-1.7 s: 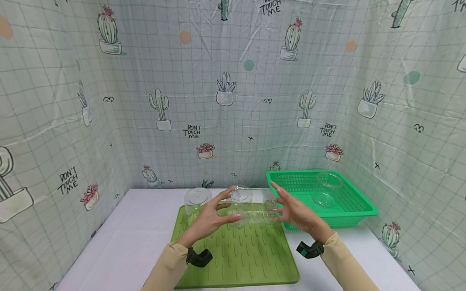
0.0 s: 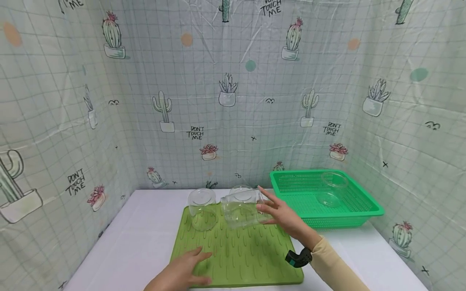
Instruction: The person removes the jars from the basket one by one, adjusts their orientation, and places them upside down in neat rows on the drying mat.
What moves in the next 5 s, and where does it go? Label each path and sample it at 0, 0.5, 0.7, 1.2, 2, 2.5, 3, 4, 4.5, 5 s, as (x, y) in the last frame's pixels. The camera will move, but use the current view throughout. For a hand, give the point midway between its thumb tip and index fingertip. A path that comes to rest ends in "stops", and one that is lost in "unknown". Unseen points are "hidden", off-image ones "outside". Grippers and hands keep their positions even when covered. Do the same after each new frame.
clear plastic jar: (245, 209) (229, 219) (221, 223) (207, 237) (199, 241) stops
left hand: (215, 262) (200, 276) stops
right hand: (259, 196) (243, 203) (231, 208) (208, 224) (197, 232) (204, 230) (247, 213) (333, 158) (337, 169) (341, 183)

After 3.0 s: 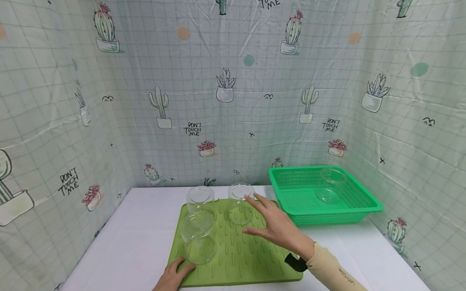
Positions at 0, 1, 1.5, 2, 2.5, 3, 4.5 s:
clear plastic jar: (331, 186) (331, 186) (331, 186) (331, 185) (331, 184) (331, 183) (321, 176)
right hand: (246, 211) (332, 155) (337, 166) (340, 180) (336, 179) (339, 179) (324, 166)

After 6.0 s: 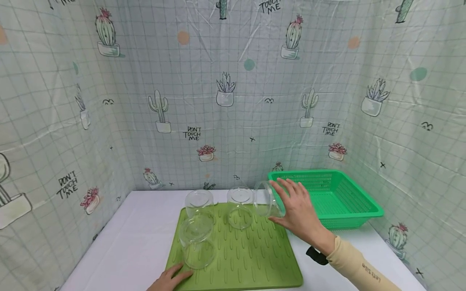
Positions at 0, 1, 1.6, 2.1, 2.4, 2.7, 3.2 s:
clear plastic jar: (274, 199) (254, 211) (251, 215) (251, 214) (251, 213) (251, 214) hidden
left hand: (195, 280) (220, 202) (246, 209) (242, 210) (237, 210) (234, 211) unknown
right hand: (271, 200) (255, 211) (252, 217) (253, 215) (267, 193) (277, 185) unknown

